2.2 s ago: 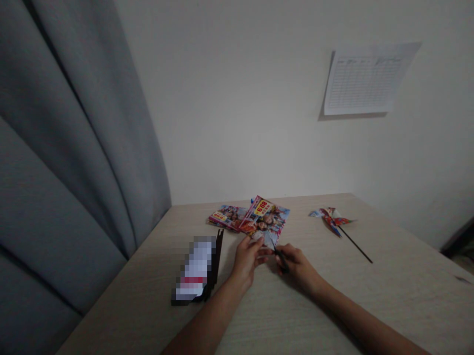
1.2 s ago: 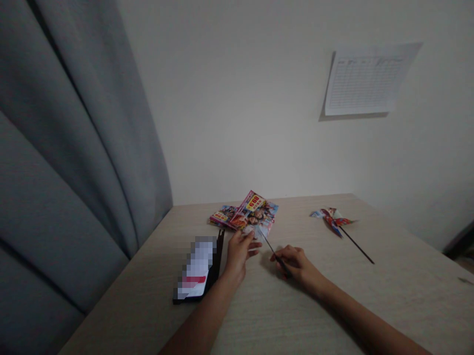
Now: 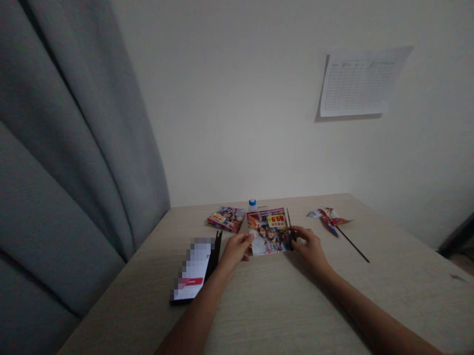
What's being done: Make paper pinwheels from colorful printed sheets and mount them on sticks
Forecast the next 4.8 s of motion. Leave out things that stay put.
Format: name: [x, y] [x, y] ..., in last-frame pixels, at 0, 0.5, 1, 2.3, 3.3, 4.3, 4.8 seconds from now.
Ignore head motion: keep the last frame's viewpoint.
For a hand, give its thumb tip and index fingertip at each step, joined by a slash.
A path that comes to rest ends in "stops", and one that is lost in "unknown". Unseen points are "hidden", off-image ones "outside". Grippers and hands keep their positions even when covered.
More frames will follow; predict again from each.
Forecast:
colorful printed square sheet: [268, 231] [268, 227] [269, 229] [268, 226] [264, 218] [240, 214] [241, 215]
black-handled scissors: [290, 231] [291, 231] [288, 232] [289, 231] [289, 237] [273, 251] [271, 254]
left hand: [257, 236]/[255, 240] [267, 245]/[265, 242] [262, 241]/[258, 238] [268, 246]/[265, 243] [263, 239]/[259, 237] [248, 231]/[243, 229] [249, 231]/[244, 228]
right hand: [292, 240]/[290, 229] [290, 240]/[289, 229] [286, 242]/[286, 232] [282, 241]/[283, 230] [285, 242]/[287, 236] [275, 260]/[272, 257] [274, 264]/[271, 262]

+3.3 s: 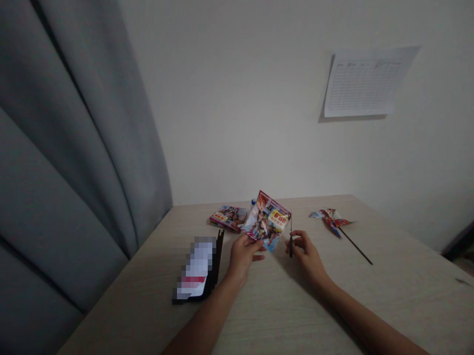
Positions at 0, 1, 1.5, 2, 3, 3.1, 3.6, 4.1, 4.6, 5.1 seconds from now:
colorful printed square sheet: [267, 219] [243, 214] [243, 215] [243, 215] [244, 214] stops
black-handled scissors: [291, 238] [276, 252] [273, 255] stops
left hand: [265, 240]/[261, 237] [251, 231]/[245, 229] [252, 231]/[246, 228] [252, 231]/[246, 228] [252, 232]/[246, 228] [252, 232]/[247, 229] [252, 232]/[247, 229] stops
right hand: [288, 243]/[290, 236] [277, 260]/[274, 258] [276, 264]/[273, 263] stops

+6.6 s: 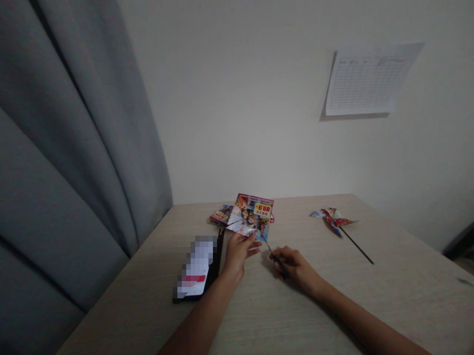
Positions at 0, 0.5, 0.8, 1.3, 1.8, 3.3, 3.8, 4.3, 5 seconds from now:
colorful printed square sheet: [251, 215] [250, 217] [250, 217] [253, 221] [253, 219] [258, 221] stops

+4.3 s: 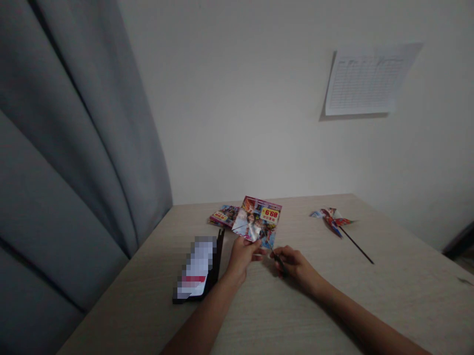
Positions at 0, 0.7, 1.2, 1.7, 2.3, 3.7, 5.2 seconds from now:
black-handled scissors: [274, 253] [275, 254] [275, 253] [275, 253] [276, 253] [275, 253] [287, 237]
left hand: [265, 239]/[258, 235] [266, 239]/[259, 236] [267, 240]/[260, 237] [267, 240]/[260, 236] [267, 241]/[261, 236] [267, 242]/[260, 237] [247, 238]/[249, 235]
right hand: [275, 263]/[272, 259] [274, 261]/[271, 257] [275, 261]/[271, 257] [274, 261]/[271, 258] [274, 260]/[271, 257] [275, 261]/[271, 256] [286, 247]/[285, 237]

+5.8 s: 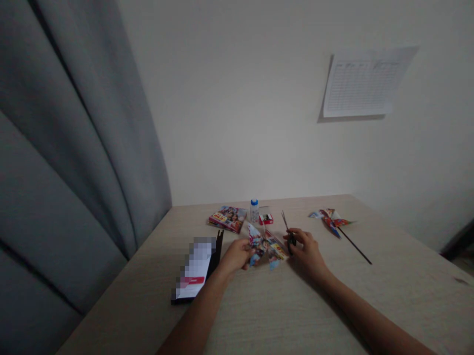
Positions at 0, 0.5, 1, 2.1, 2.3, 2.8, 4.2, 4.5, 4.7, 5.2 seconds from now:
colorful printed square sheet: [265, 246] [265, 244] [265, 237] [269, 228] [270, 227] [268, 225] [254, 217] [249, 215] [246, 213] [244, 211]
black-handled scissors: [288, 232] [285, 235] [286, 238] [284, 238] [286, 239] [286, 239] [284, 237] [284, 240] [280, 242] [275, 250]
left hand: [257, 252]/[259, 250] [256, 248]/[257, 247] [251, 237]/[249, 239] [251, 237]/[249, 236] [254, 238]/[251, 239] [267, 247]/[267, 244] [258, 238]/[255, 234] [255, 235]/[251, 232] [253, 234]/[250, 230] [251, 232]/[247, 227]
right hand: [290, 243]/[287, 232] [290, 247]/[285, 235] [291, 247]/[287, 235] [288, 246]/[286, 234] [288, 247]/[285, 234] [285, 245]/[285, 233] [281, 245]/[283, 239] [279, 248]/[281, 244] [278, 251]/[279, 245] [275, 259]/[273, 254]

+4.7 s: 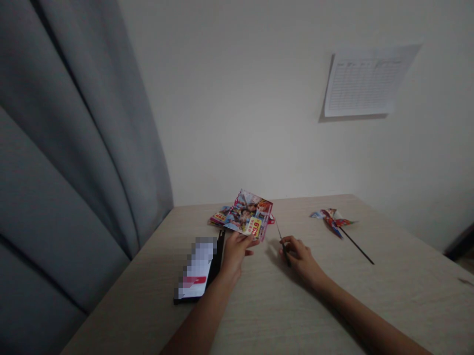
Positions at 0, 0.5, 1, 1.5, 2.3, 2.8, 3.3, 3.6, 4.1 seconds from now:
black-handled scissors: [282, 243] [277, 250] [274, 253] stops
right hand: [280, 251]/[280, 245] [277, 259]/[274, 254] [276, 263]/[274, 261] stops

